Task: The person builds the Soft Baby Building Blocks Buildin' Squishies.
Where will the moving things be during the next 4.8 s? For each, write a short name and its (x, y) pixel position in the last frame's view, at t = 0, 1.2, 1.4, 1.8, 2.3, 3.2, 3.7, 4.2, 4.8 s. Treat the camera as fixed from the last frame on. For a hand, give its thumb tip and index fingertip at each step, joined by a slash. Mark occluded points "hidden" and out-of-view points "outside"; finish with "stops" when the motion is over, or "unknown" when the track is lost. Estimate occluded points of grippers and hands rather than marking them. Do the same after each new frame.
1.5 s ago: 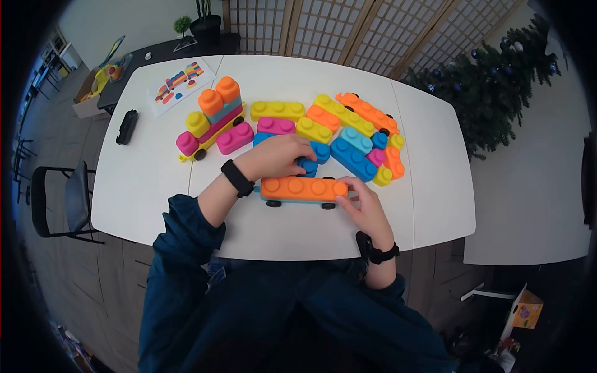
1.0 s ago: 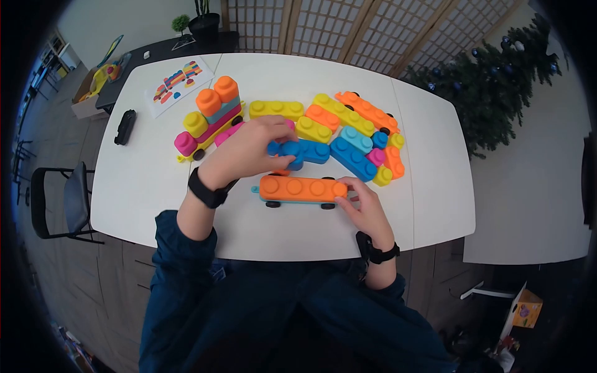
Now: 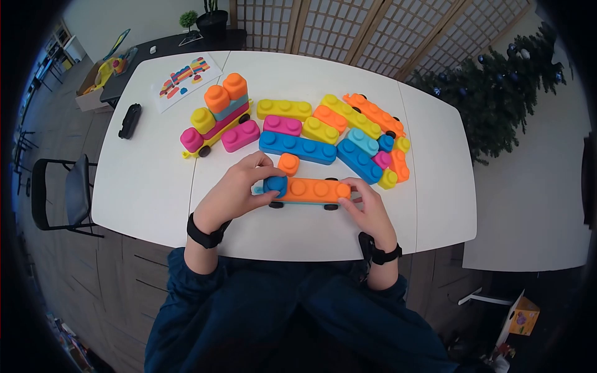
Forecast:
yellow three-stud block: (285, 109) (285, 109) (285, 109) (283, 109) (318, 106) (318, 185) stops
left hand: (272, 193)/(283, 173) (274, 194)/(274, 167) (271, 190)/(271, 171) (270, 189)/(271, 172) (270, 189)/(272, 172) (271, 188)/(274, 169) (272, 187)/(274, 169) (272, 187)/(275, 168) (234, 148)/(230, 127)
right hand: (339, 198)/(343, 179) (344, 168)/(346, 153) (329, 133)/(332, 122) (305, 110)/(309, 103) (342, 115)/(348, 105) (331, 193)/(335, 172) (327, 196)/(332, 173) (329, 195)/(335, 171) (335, 194)/(340, 172)

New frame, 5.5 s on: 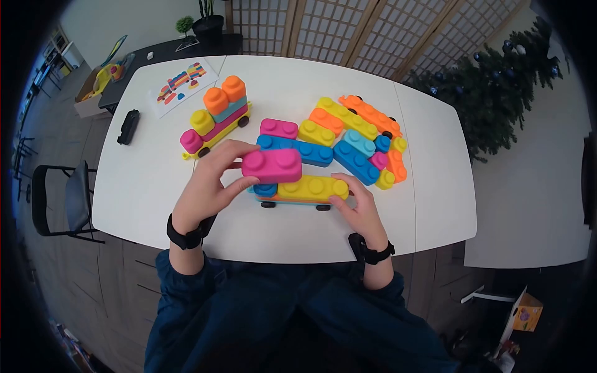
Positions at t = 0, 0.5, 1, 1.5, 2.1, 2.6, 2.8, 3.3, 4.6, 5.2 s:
yellow three-stud block: (313, 188) (316, 188) (314, 189) (308, 190) (295, 197) stops
pink two-stud block: (271, 166) (279, 182) (277, 182) (274, 181) (270, 181) (271, 180) (272, 180) (272, 180) (270, 178) (270, 188)
pink two-stud block: (279, 128) (279, 128) (279, 128) (279, 128) (276, 129) (286, 109) (311, 134) (324, 181) (319, 190) (319, 190)
blue four-stud block: (298, 148) (298, 148) (298, 148) (298, 148) (298, 148) (298, 148) (298, 148) (298, 148) (295, 149) (306, 160)
left hand: (255, 174)/(254, 143) (264, 194)/(267, 167) (280, 194)/(272, 164) (276, 189)/(267, 164) (270, 189)/(261, 163) (270, 189)/(260, 163) (271, 189)/(260, 163) (271, 189)/(261, 162) (269, 186)/(260, 159) (244, 164)/(236, 128)
right hand: (329, 196)/(334, 174) (329, 196)/(333, 174) (328, 196)/(332, 173) (329, 194)/(331, 171) (288, 127)/(293, 116) (296, 115)/(303, 106) (325, 133)/(330, 122) (335, 184)/(337, 165) (323, 160)/(327, 144) (350, 161)/(349, 145)

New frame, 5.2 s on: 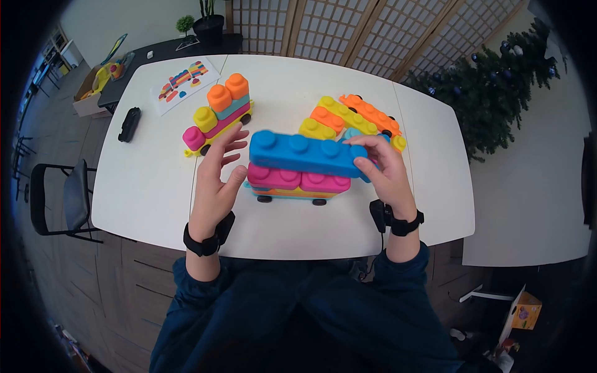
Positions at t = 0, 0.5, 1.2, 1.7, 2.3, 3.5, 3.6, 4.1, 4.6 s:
teal wheeled base with long orange block: (294, 196) (294, 196) (302, 196) (314, 196) (311, 198) (306, 198) (306, 198) (303, 101) (292, 85)
blue one-stud block: hidden hidden hidden hidden hidden hidden hidden (275, 86) (271, 73)
yellow three-stud block: (302, 191) (302, 191) (314, 192) (328, 191) (322, 193) (316, 194) (316, 194) (320, 92) (303, 76)
pink two-stud block: (274, 178) (274, 178) (286, 187) (300, 189) (297, 189) (290, 189) (289, 189) (285, 78) (285, 68)
pink two-stud block: (326, 183) (326, 183) (335, 190) (348, 189) (344, 191) (338, 191) (337, 191) (339, 86) (320, 72)
blue four-stud block: (310, 155) (302, 170) (314, 172) (328, 173) (325, 174) (324, 174) (322, 172) (317, 63) (305, 56)
orange one-stud block: (287, 158) (287, 158) (287, 158) (292, 156) (276, 141) (281, 165) (278, 163) (272, 40) (274, 41)
left hand: (249, 159)/(241, 124) (258, 165)/(259, 145) (254, 144)/(261, 129) (287, 163)/(296, 152) (271, 149)/(273, 122) (278, 198)/(276, 151) (276, 193)/(276, 154) (268, 82)/(265, 48) (274, 62)/(267, 45)
right hand: (353, 157)/(351, 141) (340, 177)/(344, 157) (349, 180)/(353, 159) (363, 180)/(365, 160) (361, 177)/(364, 159) (337, 198)/(343, 168) (334, 196)/(339, 170) (334, 101)/(346, 81) (316, 82)/(323, 66)

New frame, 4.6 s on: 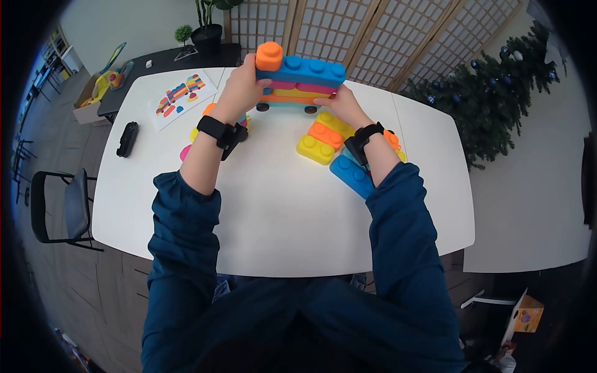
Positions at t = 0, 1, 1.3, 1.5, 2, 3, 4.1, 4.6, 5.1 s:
teal wheeled base with long orange block: (288, 103) (297, 124) stops
blue one-stud block: (267, 91) (272, 110) stops
yellow three-stud block: (299, 94) (308, 114) stops
pink two-stud block: (281, 85) (288, 103) (286, 104) (284, 105) stops
pink two-stud block: (316, 89) (323, 107) (321, 108) stops
blue four-stud block: (301, 72) (306, 89) stops
orange one-stud block: (269, 57) (272, 72) stops
orange wheeled base: (392, 139) (392, 139) (392, 139) (392, 139) (377, 130) (319, 214) (312, 224) (312, 232) (305, 240)
blue three-stud block: (352, 176) (352, 176) (352, 176) (352, 176) (352, 176) (352, 176) (362, 196) (360, 193) (305, 230)
left hand: (269, 79)/(262, 60) (280, 93)/(267, 75) (274, 94)/(267, 74) (272, 98)/(264, 77) (274, 136)/(263, 106) (279, 213)/(273, 171) (274, 213)/(280, 192) (280, 215)/(282, 183) (280, 217)/(279, 188)
right hand: (313, 97)/(320, 80) (324, 121)/(329, 101) (321, 120)/(328, 101) (319, 125)/(326, 104) (378, 128)/(380, 112) (332, 204)/(328, 178) (361, 201)/(366, 188) (368, 192)/(378, 182) (323, 209)/(326, 195)

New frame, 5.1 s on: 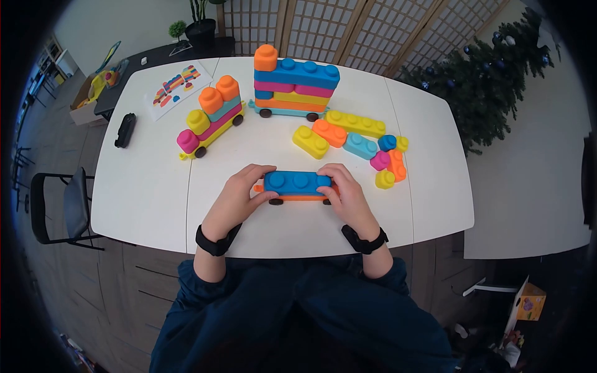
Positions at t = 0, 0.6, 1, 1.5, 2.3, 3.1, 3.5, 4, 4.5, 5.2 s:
blue three-stud block: (298, 183) (293, 184) (290, 185) (285, 185) (287, 185) (288, 184) (287, 184) (290, 183) (292, 184) (292, 192)
yellow one-stud block: (384, 179) (384, 179) (384, 179) (384, 179) (330, 185) stops
orange two-stud block: (329, 132) (329, 132) (329, 132) (329, 132) (329, 132) (329, 132) (329, 132) (329, 132) (297, 159) (283, 176)
left hand: (276, 196)/(274, 166) (273, 195)/(271, 172) (274, 193)/(272, 170) (269, 192)/(268, 171) (271, 192)/(270, 170) (273, 192)/(271, 170) (272, 192)/(270, 170) (275, 190)/(274, 168) (267, 177)/(262, 137) (268, 179)/(269, 158)
right hand: (319, 186)/(321, 172) (313, 189)/(317, 174) (333, 180)/(340, 165) (385, 177)/(393, 170) (326, 186)/(336, 174) (325, 187)/(336, 176) (333, 180)/(342, 166) (338, 136)/(342, 127) (314, 162)/(318, 146) (293, 182)/(296, 163)

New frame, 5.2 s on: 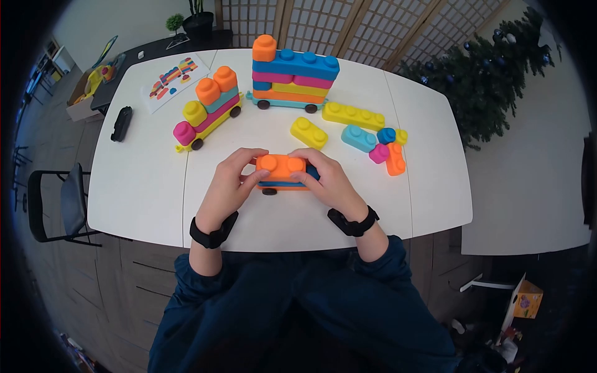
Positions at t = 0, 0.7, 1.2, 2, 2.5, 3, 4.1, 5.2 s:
blue three-stud block: (290, 184) (290, 184) (310, 175) (308, 174) (295, 183) (294, 182) stops
orange two-stud block: (396, 159) (396, 159) (394, 158) (357, 157) (325, 167) (324, 166) (317, 166) (317, 166)
yellow two-stud block: (309, 132) (309, 132) (309, 132) (309, 132) (309, 132) (309, 132) (309, 133) (281, 161)
left hand: (266, 170)/(267, 149) (267, 175)/(266, 150) (280, 181)/(273, 154) (276, 179)/(270, 152) (278, 177)/(271, 151) (278, 176)/(270, 152) (270, 174)/(260, 152) (261, 162)/(260, 143)
right hand: (292, 173)/(294, 154) (290, 176)/(293, 155) (396, 152)/(406, 146) (370, 163)/(375, 151) (327, 170)/(326, 153) (324, 170)/(321, 154) (316, 137)/(324, 126) (291, 166)/(294, 149)

